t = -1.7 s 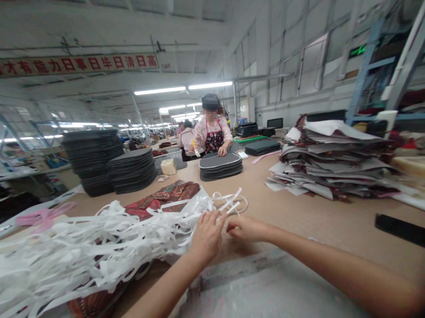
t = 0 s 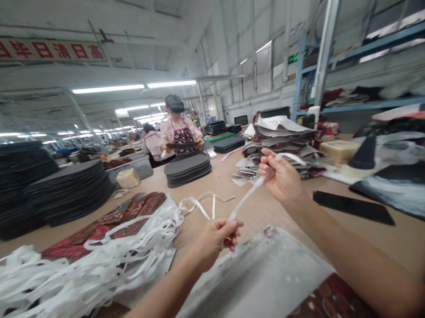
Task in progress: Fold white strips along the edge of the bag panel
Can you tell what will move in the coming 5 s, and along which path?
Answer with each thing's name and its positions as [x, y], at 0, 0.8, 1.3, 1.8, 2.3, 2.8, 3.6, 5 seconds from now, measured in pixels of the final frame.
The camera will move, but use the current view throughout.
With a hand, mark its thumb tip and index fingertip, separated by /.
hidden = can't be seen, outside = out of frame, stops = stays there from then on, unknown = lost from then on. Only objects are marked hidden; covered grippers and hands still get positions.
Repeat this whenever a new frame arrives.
floral bag panel with grey backing: [272, 283] [272, 283] [272, 283] [272, 283] [272, 283] [272, 283] [272, 283] [273, 300]
white fabric strip: [252, 190] [223, 287] [223, 286] [224, 286] [225, 283] [234, 277] [240, 269] [241, 269]
left hand: [240, 222]/[243, 227] outside outside outside outside [218, 311]/[232, 291] [229, 291]/[244, 276] unknown
right hand: [266, 157]/[266, 153] [262, 250]/[266, 253] unknown

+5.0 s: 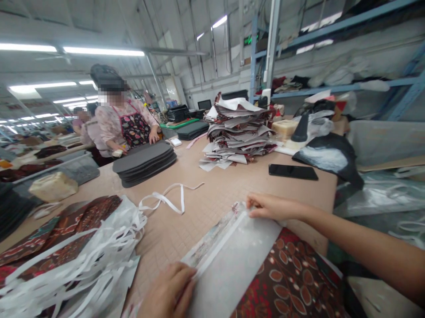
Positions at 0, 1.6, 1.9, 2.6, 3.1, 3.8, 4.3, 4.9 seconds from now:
floral bag panel with grey backing: [242, 269] [234, 284] [232, 295] [240, 295] [241, 285] [237, 280] [236, 282] [234, 283]
white fabric strip: [214, 252] [200, 265] [191, 276] [193, 270] [197, 269] [191, 278] hidden hidden
right hand: [251, 214]/[249, 210] [241, 225]/[239, 231] [216, 277]/[210, 278] [180, 308]/[180, 310] outside outside outside outside

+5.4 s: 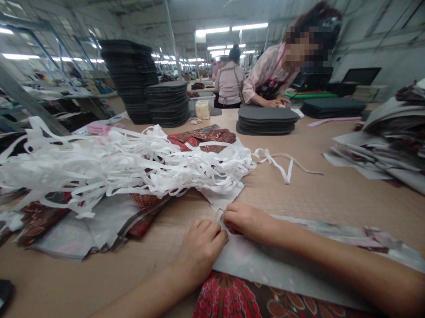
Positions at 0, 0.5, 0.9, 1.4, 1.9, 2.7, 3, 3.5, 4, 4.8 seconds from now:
floral bag panel with grey backing: [292, 272] [293, 273] [299, 277] [323, 281] [348, 284] [369, 294] [365, 292] [364, 291] [362, 292] [352, 284]
left hand: [227, 238]/[227, 236] [226, 241]/[231, 233] [224, 240]/[229, 233] [220, 244]/[232, 235] [284, 245]/[281, 240] [383, 254]/[381, 252] [383, 255]/[388, 250] [384, 255]/[385, 253] [381, 255]/[386, 252] [275, 234]/[275, 237]
right hand: [229, 222]/[231, 229] [227, 219]/[226, 223] [233, 228]/[232, 232] [243, 244]/[242, 240] [399, 263]/[377, 259] [404, 249]/[390, 248] [395, 244]/[387, 246] [395, 243]/[388, 243] [390, 240]/[385, 239] [394, 232]/[387, 233]

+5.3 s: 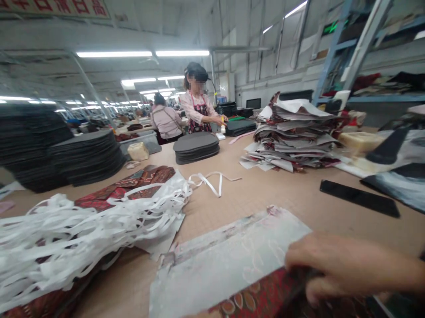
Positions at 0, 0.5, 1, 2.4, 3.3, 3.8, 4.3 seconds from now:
white fabric strip: [212, 186] [208, 184] [232, 165] [218, 257] [215, 254] [218, 251] [236, 238]
right hand: [299, 276]/[292, 271] [216, 196]/[211, 195] [243, 161]/[242, 160] [249, 238]/[250, 242] [246, 234]/[247, 237] [247, 232]/[248, 236] [252, 229]/[254, 232]

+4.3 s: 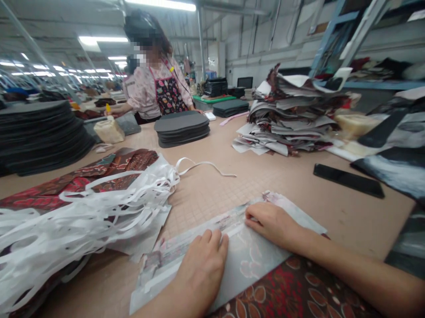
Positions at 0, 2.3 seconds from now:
floral bag panel with grey backing: [246, 265] [255, 248]
white fabric strip: [230, 228] [246, 221]
right hand: [249, 219]/[251, 222] [281, 206]/[268, 194]

